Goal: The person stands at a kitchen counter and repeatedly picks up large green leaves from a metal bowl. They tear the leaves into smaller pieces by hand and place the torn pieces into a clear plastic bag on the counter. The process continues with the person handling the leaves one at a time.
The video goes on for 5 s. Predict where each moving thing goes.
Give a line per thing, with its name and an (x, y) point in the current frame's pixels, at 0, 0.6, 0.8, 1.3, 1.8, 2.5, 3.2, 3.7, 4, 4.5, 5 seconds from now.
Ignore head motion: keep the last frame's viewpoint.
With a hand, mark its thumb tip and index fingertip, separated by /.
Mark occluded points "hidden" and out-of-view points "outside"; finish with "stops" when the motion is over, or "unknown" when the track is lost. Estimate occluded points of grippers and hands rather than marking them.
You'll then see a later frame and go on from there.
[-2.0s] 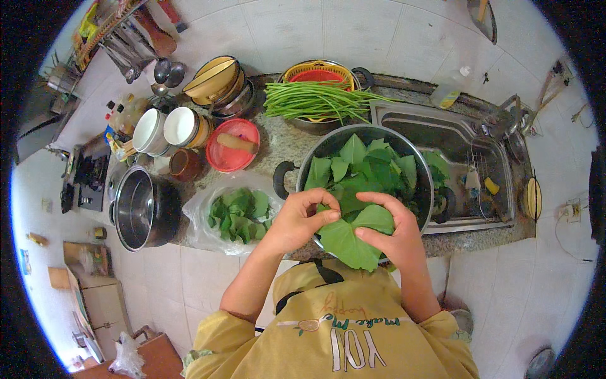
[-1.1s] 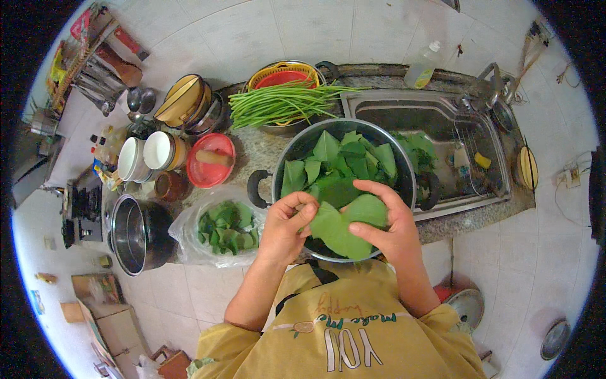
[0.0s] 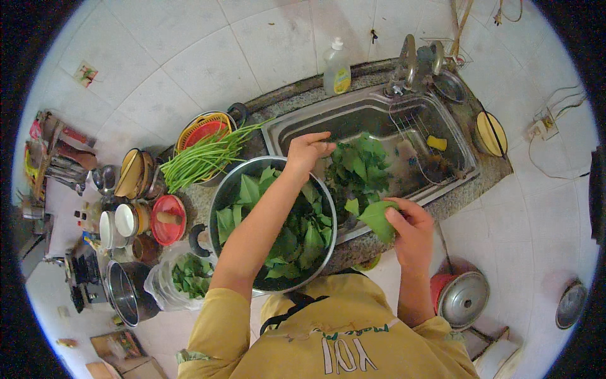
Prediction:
heart-shaped green leaf: (379, 219) (333, 231) (321, 234) (300, 246) (286, 242) (262, 223) stops
dark green leaf: hidden hidden hidden hidden hidden (203, 259) (201, 275) (205, 276) (219, 271) (227, 273) (260, 264)
left hand: (324, 140)/(328, 138) (321, 214)/(320, 204) (306, 218)/(305, 210) (285, 227)/(283, 222) (262, 236)/(258, 229) (215, 265)/(210, 257) (192, 278)/(189, 266) (174, 276)/(195, 258) (211, 282)/(195, 255) (212, 285)/(198, 262) (229, 285)/(227, 269)
right hand: (388, 213)/(386, 201) (349, 198)/(350, 193) (338, 201)/(338, 199) (351, 177)/(334, 179) (303, 210)/(306, 206) (287, 219)/(284, 210) (225, 270)/(216, 259) (215, 271)/(210, 261) (225, 255)/(226, 250) (235, 246)/(239, 243) (290, 227)/(291, 212)

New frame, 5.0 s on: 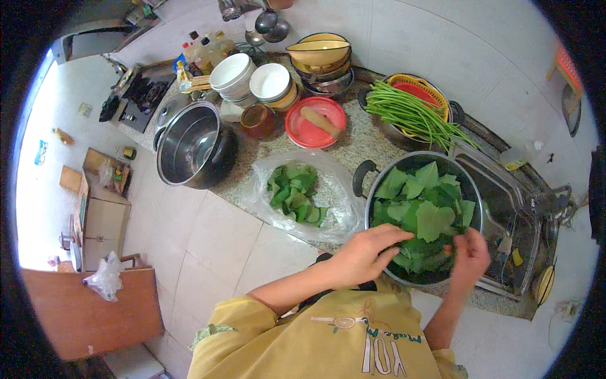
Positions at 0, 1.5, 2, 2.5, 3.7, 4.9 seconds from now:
large pointed green leaf: hidden (319, 184) (392, 217) (400, 225) (406, 220) (412, 233)
left hand: (396, 249)/(409, 235) (305, 180)/(307, 180) (375, 219)/(373, 207) (383, 202)/(382, 219) (406, 247)/(406, 219) (402, 240)/(414, 224)
right hand: (456, 239)/(463, 229) (391, 239)/(388, 227) (402, 238)/(403, 229) (417, 239)/(412, 234) (422, 232)/(418, 229) (419, 243)/(425, 236)

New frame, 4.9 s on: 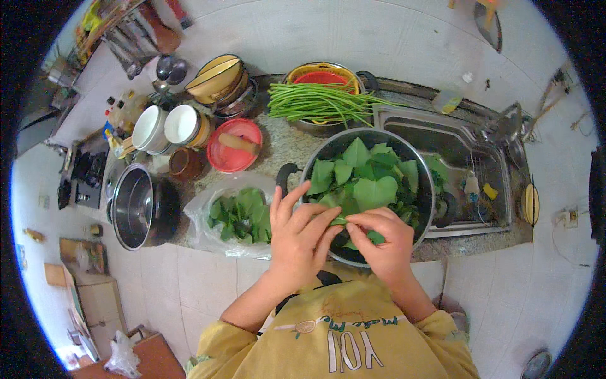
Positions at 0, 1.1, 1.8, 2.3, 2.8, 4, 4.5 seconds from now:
large pointed green leaf: (339, 221) (363, 248) (377, 223) (377, 225) (374, 225) stops
left hand: (332, 231)/(336, 212) (368, 229)/(373, 236) (364, 200)/(388, 201) (371, 231)/(374, 200) (346, 207)/(365, 200) (363, 216)/(356, 197) (356, 222)/(356, 187)
right hand: (351, 228)/(354, 219) (402, 222)/(406, 217) (411, 230)/(411, 214) (391, 220)/(393, 213) (407, 205)/(405, 197) (397, 218)/(401, 200) (381, 215)/(384, 196)

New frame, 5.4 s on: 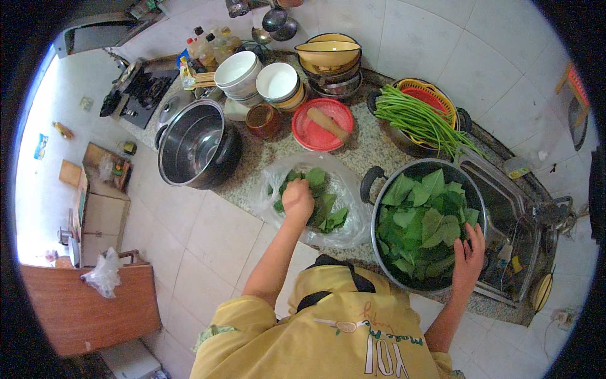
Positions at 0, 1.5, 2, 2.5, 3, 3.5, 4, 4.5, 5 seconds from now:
broad green leaf: (296, 182) (395, 249) (394, 247) (394, 258) (395, 246) (395, 239) (388, 236) (396, 254) (393, 236)
left hand: (306, 191)/(306, 188) (381, 244)/(385, 228) (382, 231)/(382, 233) (384, 235)/(382, 237) (376, 232)/(375, 230) (379, 228)/(373, 230) (364, 226)/(362, 223) (376, 244)/(371, 244) (373, 224)/(372, 225)
right hand: (459, 239)/(469, 225) (414, 232)/(419, 229) (417, 232)/(417, 238) (420, 235)/(423, 226) (446, 227)/(441, 219) (409, 250)/(415, 240) (446, 227)/(444, 216) (435, 227)/(443, 218) (437, 245)/(434, 235)

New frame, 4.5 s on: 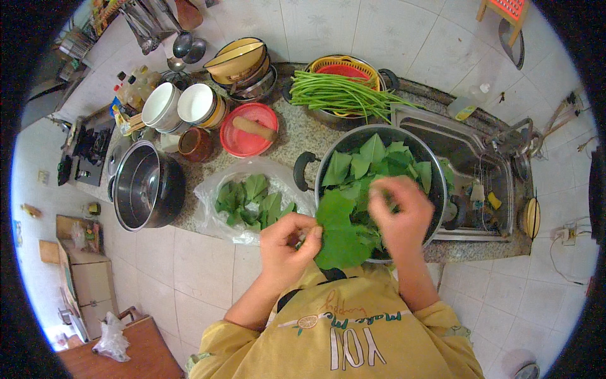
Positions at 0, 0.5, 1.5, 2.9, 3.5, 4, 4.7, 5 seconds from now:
broad green leaf: (341, 232) (331, 216) (356, 199) (370, 236) (363, 234) (356, 236) (346, 220) (352, 208)
left hand: (317, 229)/(311, 231) (306, 210)/(305, 211) (330, 201)/(338, 188) (351, 227)/(352, 215) (357, 231)/(358, 218) (361, 233)/(363, 227) (350, 210)/(352, 210) (349, 208)/(353, 189)
right hand: (375, 193)/(379, 181) (384, 211)/(376, 201) (349, 236)/(354, 219) (403, 207)/(396, 210) (375, 229)/(378, 218) (375, 233)/(374, 228) (450, 194)/(445, 193) (477, 190)/(475, 183)

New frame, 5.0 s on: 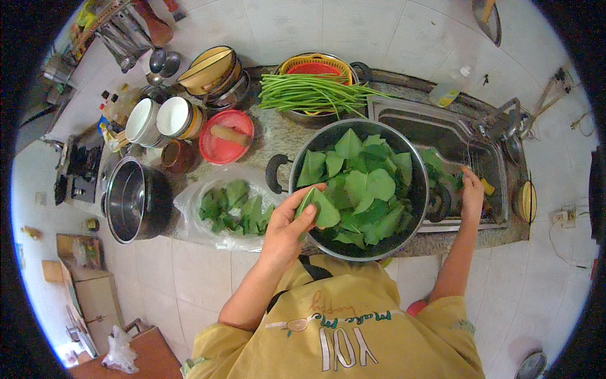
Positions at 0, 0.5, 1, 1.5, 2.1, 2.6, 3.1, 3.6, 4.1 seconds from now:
broad green leaf: (319, 208) (326, 206) (326, 216) (343, 205) (347, 213) (347, 215) (347, 212) (341, 215) (322, 209)
left hand: (315, 209)/(320, 189) (320, 227)/(329, 184) (337, 222)/(333, 193) (328, 235)/(329, 186) (324, 216)/(332, 215) (317, 211)/(325, 208) (320, 216)/(326, 209) (321, 223)/(323, 219) (306, 213)/(311, 205)
right hand: (464, 177)/(462, 170) (461, 180)/(463, 175) (344, 228)/(347, 207) (366, 207)/(362, 209) (363, 212)/(363, 216) (371, 206)/(368, 200) (376, 204)/(372, 195) (365, 215)/(367, 211) (465, 165)/(467, 158)

